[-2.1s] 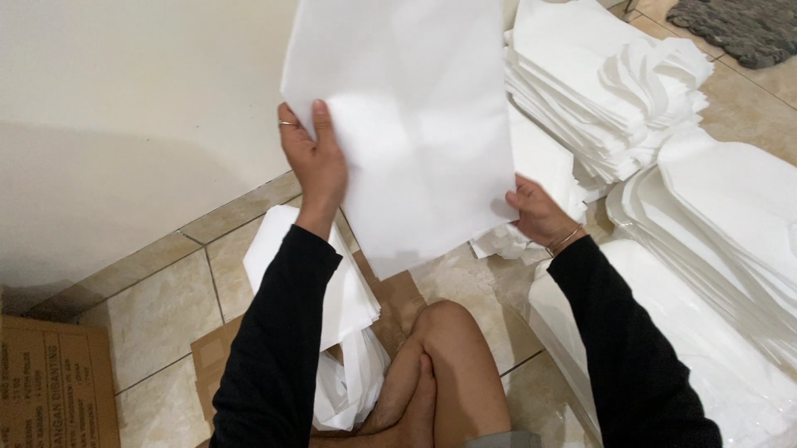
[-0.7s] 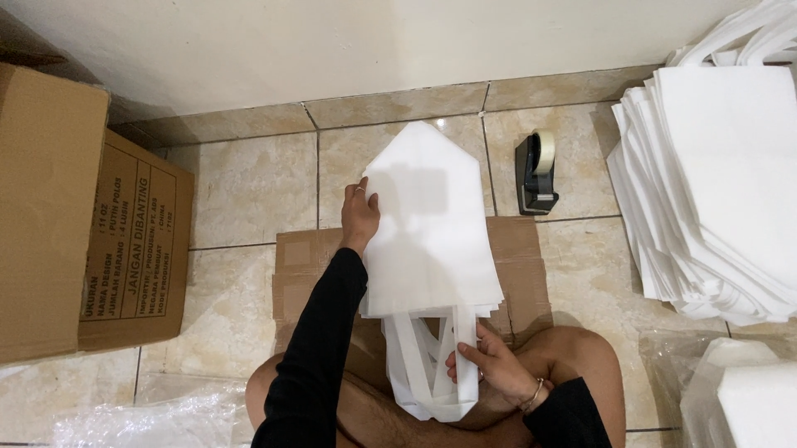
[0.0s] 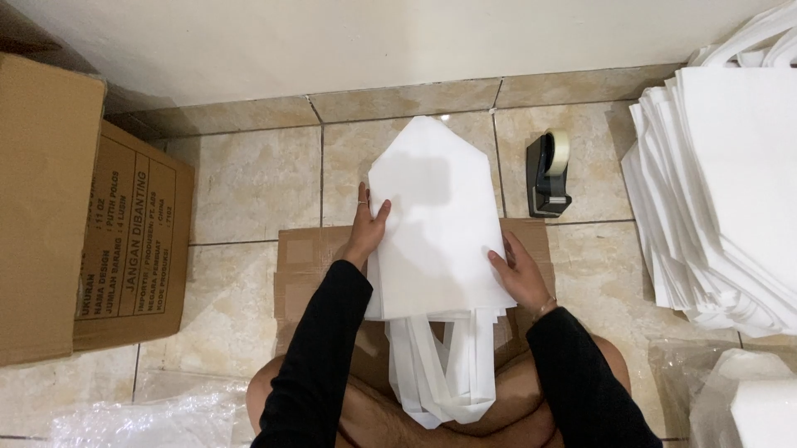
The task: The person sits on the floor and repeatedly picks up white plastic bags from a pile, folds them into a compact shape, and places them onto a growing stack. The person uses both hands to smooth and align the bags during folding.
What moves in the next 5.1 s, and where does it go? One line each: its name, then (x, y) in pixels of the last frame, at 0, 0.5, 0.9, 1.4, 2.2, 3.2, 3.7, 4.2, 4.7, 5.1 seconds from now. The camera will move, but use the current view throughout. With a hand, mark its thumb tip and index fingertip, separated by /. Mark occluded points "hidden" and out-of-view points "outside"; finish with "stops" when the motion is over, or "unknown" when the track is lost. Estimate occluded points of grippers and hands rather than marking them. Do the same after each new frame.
white tote bag: (753, 162) (753, 162) (753, 162) (753, 162) (753, 162) (753, 162) (727, 171) outside (773, 90) (499, 129)
left hand: (388, 199)/(362, 184) (391, 215)/(367, 199) (418, 204)/(408, 174) (426, 205)/(417, 183) (567, 306)/(555, 272) (692, 236)/(710, 234) (704, 230)/(722, 229) outside outside (424, 60)/(416, 56)
right hand: (490, 251)/(507, 234) (479, 295)/(495, 273) (458, 230)/(472, 200) (438, 277)/(440, 244) (744, 263)/(777, 238) (743, 280)/(759, 263) (761, 289)/(778, 269) outside outside (565, 319)/(552, 313)

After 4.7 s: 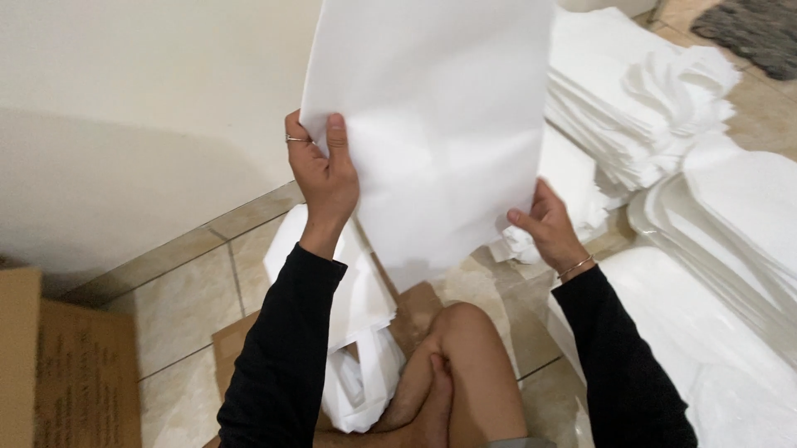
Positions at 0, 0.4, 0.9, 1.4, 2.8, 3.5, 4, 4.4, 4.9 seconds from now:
white tote bag: (430, 118) (304, 197) (319, 276) (324, 278) stops
white tote bag: (567, 174) (567, 174) (567, 174) (567, 174) (567, 174) (567, 174) (567, 174) (567, 174) (522, 138)
left hand: (333, 116)/(328, 114) (211, 177)/(209, 177) (267, 255)/(268, 254) (284, 262)/(276, 262) (314, 261)/(305, 252) (358, 250)/(342, 231) (402, 242)/(401, 231) (470, 218)/(484, 202) (478, 206)/(485, 199)
right hand: (504, 211)/(513, 177) (400, 294)/(395, 296) (375, 344)/(374, 345) (375, 364)/(377, 368) (339, 344)/(338, 322) (354, 363)/(348, 330) (462, 254)/(463, 236) (541, 221)/(550, 201) (549, 223)/(546, 216)

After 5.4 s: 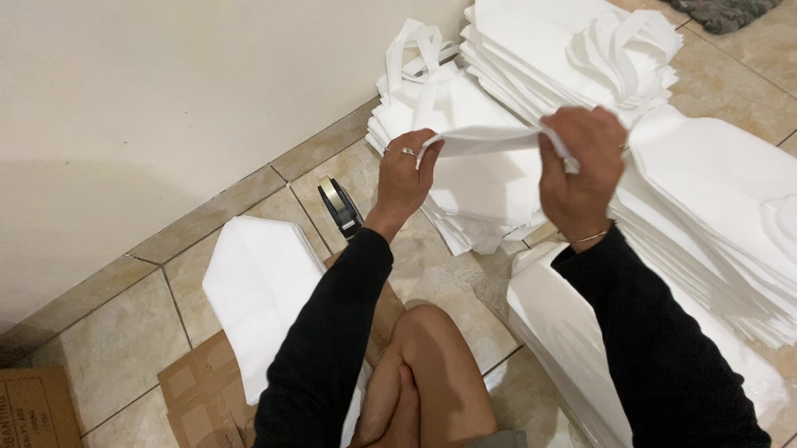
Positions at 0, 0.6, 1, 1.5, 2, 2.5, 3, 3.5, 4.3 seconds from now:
white tote bag: (486, 141) (335, 118) (230, 179) (273, 292) (275, 290) (273, 297) stops
left hand: (437, 146)/(435, 138) (162, 132)/(165, 131) (130, 200)/(120, 198) (237, 315)/(212, 302) (243, 317)/(229, 302) (267, 267)/(259, 252) (274, 267)/(264, 253) (314, 258)/(308, 241) (433, 232)/(436, 201)
right hand: (540, 131)/(540, 121) (464, 219)/(452, 188) (357, 276)/(365, 280) (321, 346)/(322, 341) (351, 389)/(344, 379) (271, 319)/(266, 291) (292, 364)/(288, 346) (421, 248)/(420, 223) (493, 219)/(491, 211)

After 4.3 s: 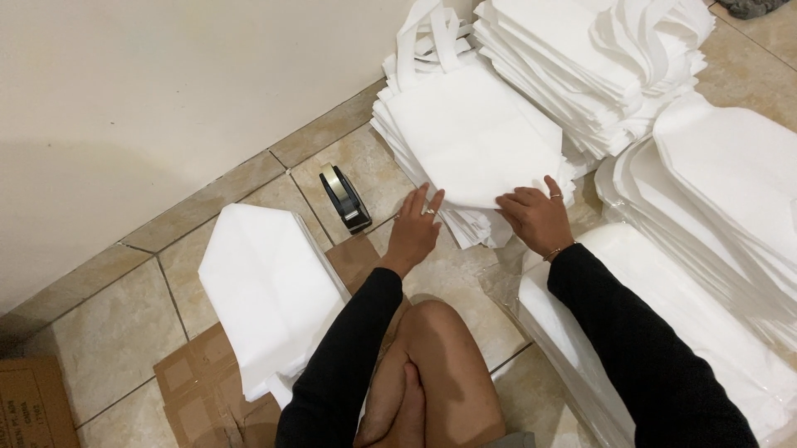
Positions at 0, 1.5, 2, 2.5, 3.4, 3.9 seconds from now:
white tote bag: (473, 137) (470, 148) (470, 156) (474, 151) (325, 88) (240, 238)
left hand: (437, 223)/(440, 191) (442, 192)/(449, 187) (451, 202)/(458, 175) (450, 208)/(450, 174) (168, 87)/(184, 96) (186, 247)/(183, 245)
right hand: (500, 211)/(498, 203) (533, 234)/(528, 234) (526, 234)/(526, 232) (537, 198)/(545, 199) (450, 202)/(448, 169) (323, 358)/(322, 350)

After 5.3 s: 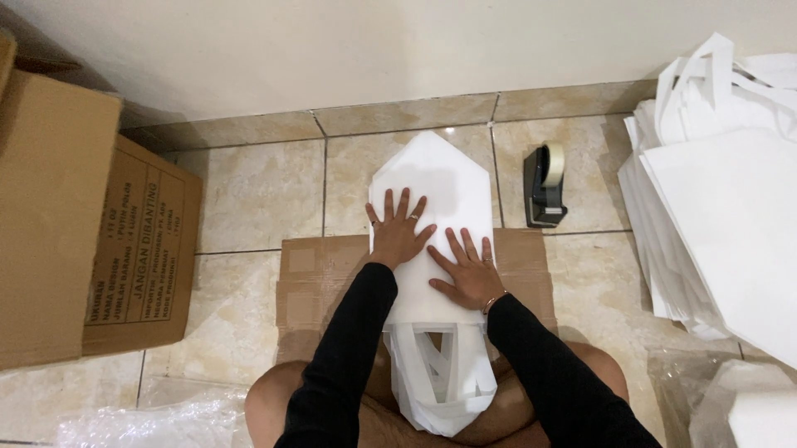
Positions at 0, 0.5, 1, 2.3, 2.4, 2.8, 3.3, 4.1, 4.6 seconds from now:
white tote bag: (741, 224) (741, 224) (741, 224) outside (748, 174) (567, 99) (436, 209) (433, 233) (441, 238)
left hand: (434, 227)/(425, 199) (437, 225)/(425, 201) (508, 265)/(504, 236) outside outside (506, 122)/(503, 118) (384, 216)/(387, 216) (389, 236)/(366, 218) (441, 214)/(436, 184)
right hand: (428, 280)/(429, 250) (465, 338)/(457, 314) (708, 342)/(736, 290) outside outside (686, 304)/(637, 268) (482, 326)/(478, 310) (467, 379)/(466, 336) (435, 254)/(445, 225)

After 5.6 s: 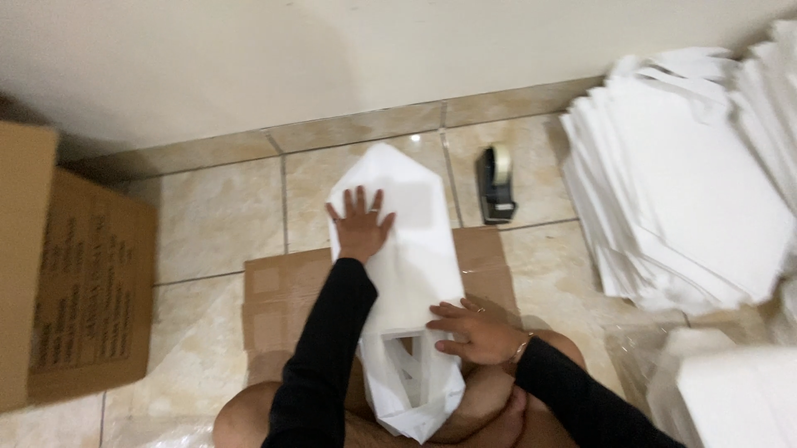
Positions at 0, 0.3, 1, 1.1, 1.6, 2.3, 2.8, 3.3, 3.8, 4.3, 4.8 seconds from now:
white tote bag: (697, 180) (697, 180) (699, 181) (723, 183) outside (436, 146) (392, 232) (395, 241) stops
left hand: (392, 213)/(379, 194) (422, 217)/(418, 193) (625, 268)/(636, 239) (642, 262)/(657, 225) (788, 189)/outside (367, 141)/(354, 135) (348, 227)/(337, 220) (354, 238)/(329, 224) (401, 213)/(392, 186) (401, 217)/(390, 193) (431, 242)/(423, 217)
right hand: (436, 344)/(425, 326) (596, 286)/(596, 261) (722, 272)/(718, 259) (756, 266)/(754, 253) outside (517, 338)/(499, 300) (439, 373)/(436, 332) (441, 382)/(442, 340) (379, 283)/(385, 243) (384, 341)/(381, 309) (626, 265)/(633, 239)

